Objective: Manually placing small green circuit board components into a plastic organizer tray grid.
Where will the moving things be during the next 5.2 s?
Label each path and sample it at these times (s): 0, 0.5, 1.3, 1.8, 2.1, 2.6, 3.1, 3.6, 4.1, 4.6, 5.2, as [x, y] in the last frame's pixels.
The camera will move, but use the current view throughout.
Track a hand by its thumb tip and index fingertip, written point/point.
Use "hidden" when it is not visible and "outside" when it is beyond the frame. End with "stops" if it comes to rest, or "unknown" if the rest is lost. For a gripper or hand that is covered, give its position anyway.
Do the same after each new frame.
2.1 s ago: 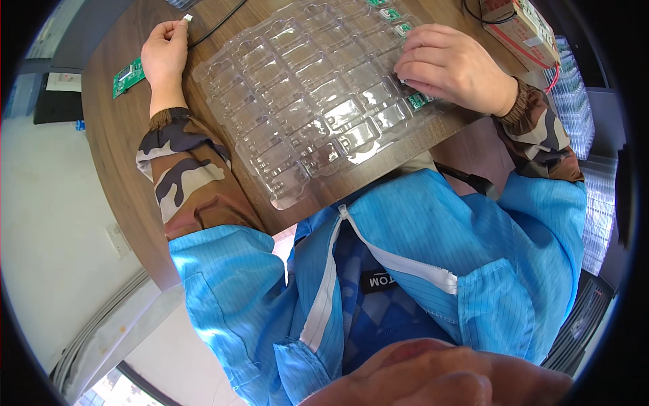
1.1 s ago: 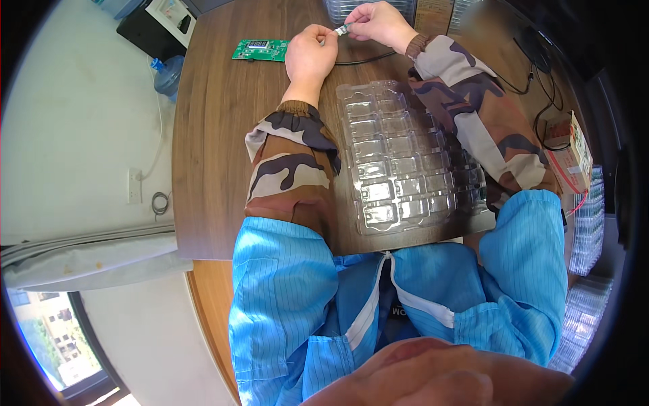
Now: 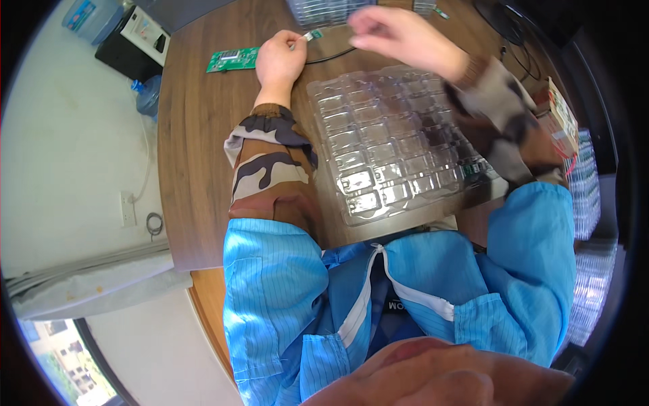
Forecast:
small green circuit board with white socket: [315, 35] [290, 44] [290, 48] [291, 49] [290, 48] [289, 49] [290, 52] [289, 53] [279, 55] [270, 53] [265, 52]
white cable connector plug: [307, 38] [284, 47] [283, 51] [284, 51] [282, 51] [282, 52] [283, 55] [283, 55] [272, 58] [264, 55] [260, 55]
left hand: [292, 46]/[288, 48] [281, 50]/[275, 51] [280, 52]/[275, 54] [281, 52]/[275, 55] [280, 52]/[274, 55] [280, 54]/[275, 56] [281, 57]/[275, 59] [280, 57]/[275, 59] [270, 58]/[265, 61] [263, 56]/[259, 60] unknown
right hand: [354, 44]/[352, 35] [532, 177]/[534, 170] [530, 181]/[531, 169] [531, 182]/[532, 169] [531, 181]/[531, 170] [533, 164]/[537, 156] [389, 20]/[394, 1] [373, 44]/[373, 36] [372, 56]/[372, 53] [569, 155]/[570, 150] [582, 198]/[583, 193]

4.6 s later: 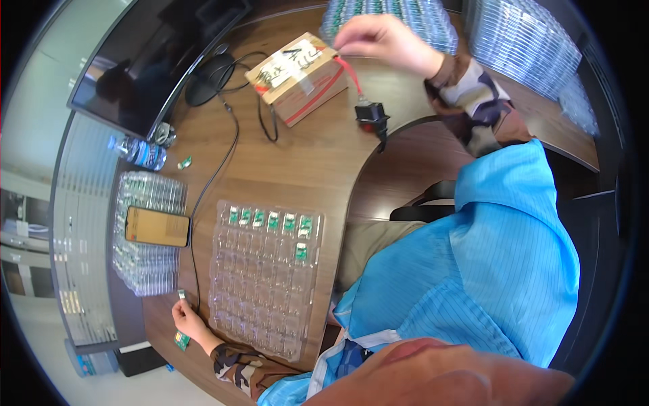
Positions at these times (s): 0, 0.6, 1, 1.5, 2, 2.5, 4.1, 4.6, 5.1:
right hand: [348, 51]/[342, 45] [423, 15]/[418, 10] [419, 17]/[414, 13] [409, 8]/[406, 6] [246, 189]/[243, 189] [230, 186]/[226, 187] [236, 192]/[225, 191] [232, 200]/[219, 202] [233, 199]/[222, 199]

